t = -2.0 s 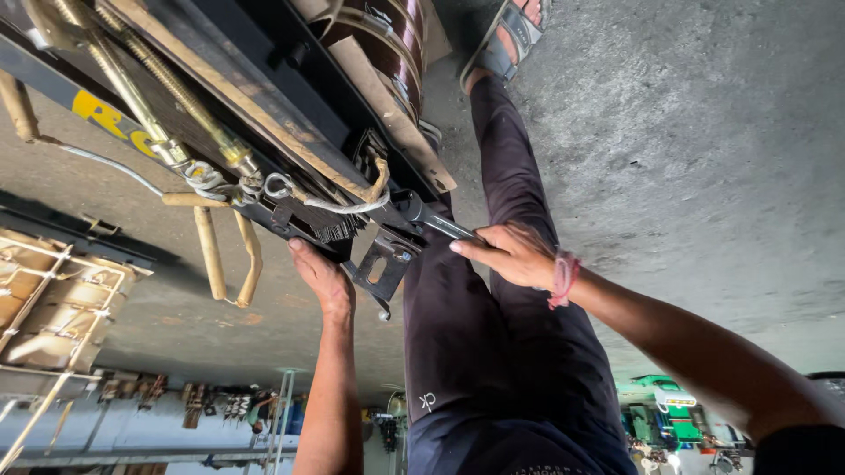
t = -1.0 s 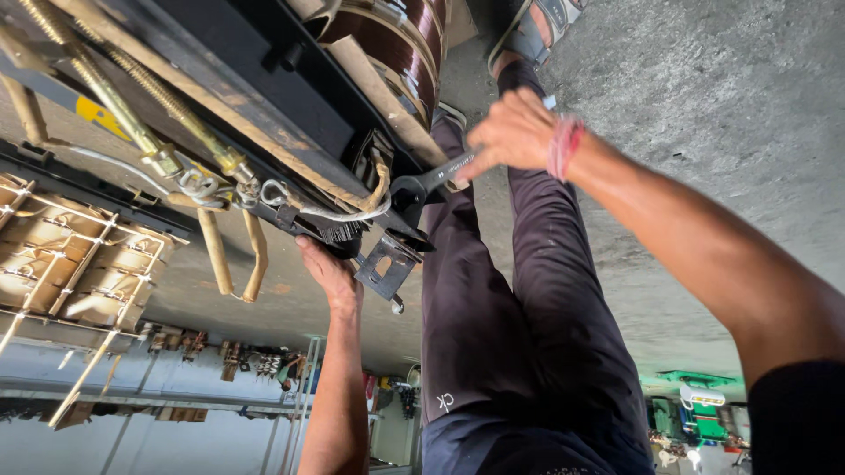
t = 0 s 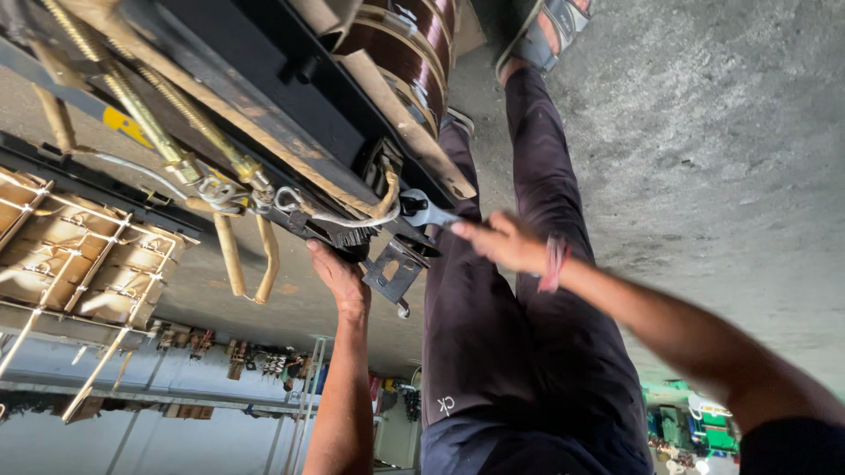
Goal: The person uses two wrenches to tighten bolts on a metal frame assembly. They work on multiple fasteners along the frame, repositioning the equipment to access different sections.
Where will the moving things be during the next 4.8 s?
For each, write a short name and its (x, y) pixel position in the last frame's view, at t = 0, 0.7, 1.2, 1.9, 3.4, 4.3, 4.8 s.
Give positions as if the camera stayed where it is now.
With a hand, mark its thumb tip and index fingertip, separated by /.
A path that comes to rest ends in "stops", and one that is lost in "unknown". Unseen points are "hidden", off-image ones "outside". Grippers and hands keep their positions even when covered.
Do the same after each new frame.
silver open-end wrench: (482, 234) (502, 198) (514, 238) (512, 272) (510, 207) (545, 164) (462, 184)
left hand: (308, 243)/(328, 218) (320, 231)/(334, 207) (314, 238)/(326, 214) (303, 247)/(312, 222) (320, 236)/(333, 212) stops
right hand: (455, 220)/(491, 238) (506, 170)/(506, 158) (505, 260)/(500, 244) (519, 290)/(507, 263) (474, 217)/(482, 195) (493, 169)/(529, 175) (430, 211)/(449, 220)

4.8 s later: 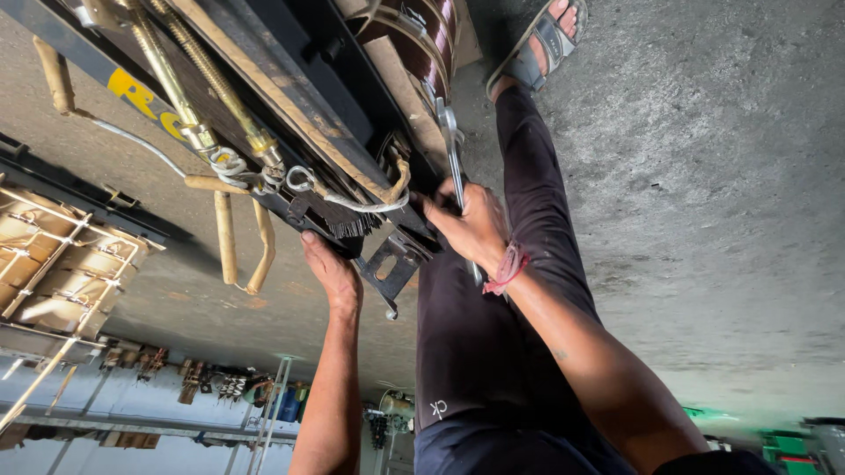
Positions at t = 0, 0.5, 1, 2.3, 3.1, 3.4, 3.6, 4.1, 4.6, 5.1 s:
silver open-end wrench: (458, 187) (446, 204) (440, 187) (463, 286) (552, 212) (451, 164) (427, 142) (435, 153) (504, 234) (466, 256)
silver ring spanner: (368, 277) (366, 275) (367, 272) (360, 283) (367, 273) (367, 268) (367, 263) (368, 254) (369, 245) (362, 269)
left hand: (306, 235)/(318, 212) (306, 232)/(320, 212) (307, 231)/(319, 208) (296, 245)/(315, 224) (313, 240)/(326, 219) (308, 220)/(315, 212) (372, 152)/(379, 146) unknown
right hand: (426, 212)/(443, 223) (416, 203)/(415, 206) (424, 200)/(425, 203) (455, 246)/(461, 280) (498, 215)/(541, 223) (422, 188)/(448, 208) (407, 174)/(433, 179) (416, 184)/(444, 178) (493, 231)/(491, 231) (466, 260)/(470, 277)

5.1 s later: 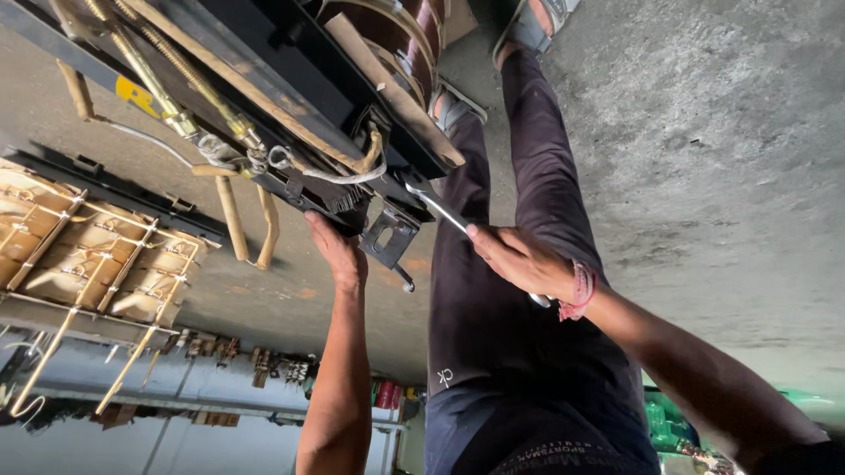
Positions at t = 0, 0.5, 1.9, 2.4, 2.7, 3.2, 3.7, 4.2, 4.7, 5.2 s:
silver open-end wrench: (475, 239) (476, 206) (781, 218) outside hidden hidden hidden hidden hidden hidden
silver ring spanner: (380, 259) (379, 260) (401, 228) (385, 251) (567, 197) hidden hidden hidden hidden hidden
left hand: (307, 214)/(327, 193) (304, 221)/(325, 202) (345, 168)/(359, 147) (383, 245)/(380, 239) (568, 199)/(557, 184) unknown
right hand: (474, 243)/(482, 260) (469, 212)/(474, 202) (701, 209)/(739, 236) outside unknown

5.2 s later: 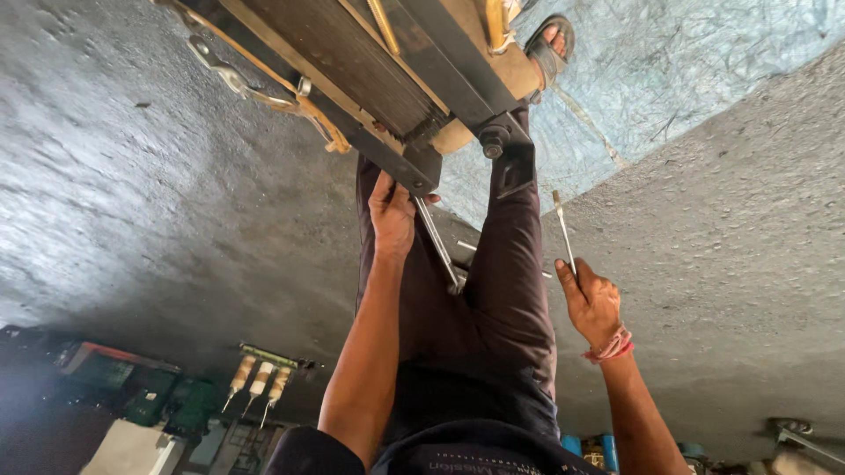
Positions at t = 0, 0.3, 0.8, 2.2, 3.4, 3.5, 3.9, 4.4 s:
silver open-end wrench: (570, 257) (583, 235) (593, 209) (550, 152) (533, 156) (532, 155) (588, 165) (543, 186)
silver ring spanner: (430, 231) (450, 230) (441, 250) stops
left hand: (405, 178)/(408, 163) (415, 192)/(408, 164) (381, 187)/(364, 180) (390, 194)/(385, 183) stops
right hand: (561, 265)/(572, 279) (575, 251)/(578, 255) (595, 216)/(588, 242) (559, 145)/(567, 173) (543, 154)/(563, 178) (549, 155)/(569, 171) (578, 164)/(591, 182) (548, 178)/(591, 210)

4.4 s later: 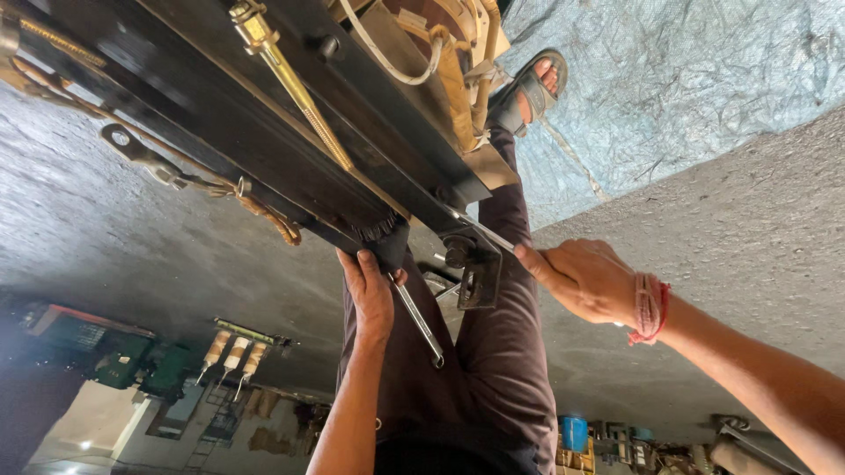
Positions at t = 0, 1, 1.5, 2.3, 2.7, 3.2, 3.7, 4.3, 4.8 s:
silver open-end wrench: (518, 252) (510, 251) (569, 258) (510, 212) (510, 258) (561, 208) (541, 238) (539, 257) (496, 270)
left hand: (362, 251)/(349, 229) (360, 250)/(346, 228) (359, 251)/(345, 230) (358, 252)/(343, 230) (360, 253)/(346, 232) (358, 254)/(343, 234) (365, 249)/(347, 227) (358, 240)/(350, 220) (345, 264)/(340, 245)
right hand: (523, 247)/(564, 281) (520, 245)/(559, 274) (552, 259)/(568, 252) (507, 240)/(528, 223) (517, 245)/(542, 278) (541, 231)/(571, 220) (564, 232)/(576, 278) (541, 245)/(562, 282) (501, 257)/(528, 299)

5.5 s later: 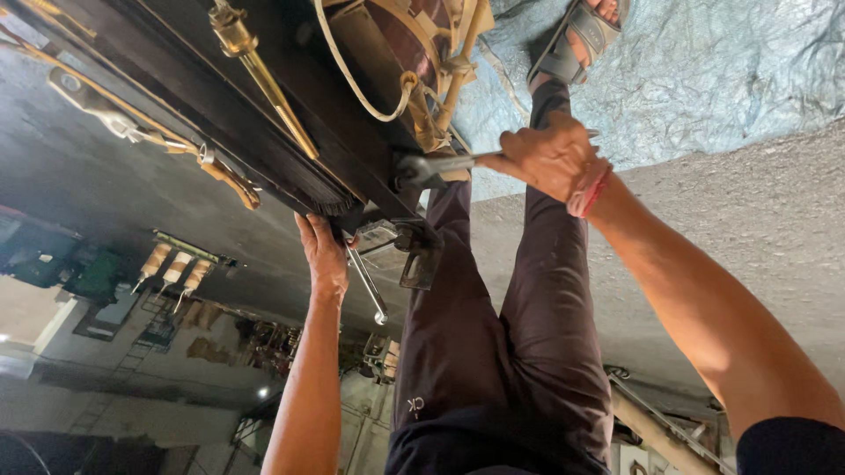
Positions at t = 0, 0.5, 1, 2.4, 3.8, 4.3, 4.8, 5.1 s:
silver open-end wrench: (491, 160) (473, 252) (495, 192) (493, 199) (493, 235) (490, 151) (531, 215) (489, 243)
silver ring spanner: (363, 274) (365, 274) (366, 274) (366, 273) (369, 273) (370, 272) (383, 270) (378, 268)
left hand: (311, 212)/(311, 194) (319, 211)/(315, 194) (322, 213)/(313, 194) (322, 214)/(318, 196) (323, 214)/(313, 194) (328, 210)/(312, 190) (348, 198)/(340, 181) (337, 202)/(321, 186)
right hand: (485, 184)/(523, 186) (477, 231)/(488, 272) (486, 213)/(504, 219) (492, 200)/(518, 214) (491, 209)/(509, 248) (496, 175)/(529, 161) (537, 197)/(550, 230) (494, 230)/(506, 268)

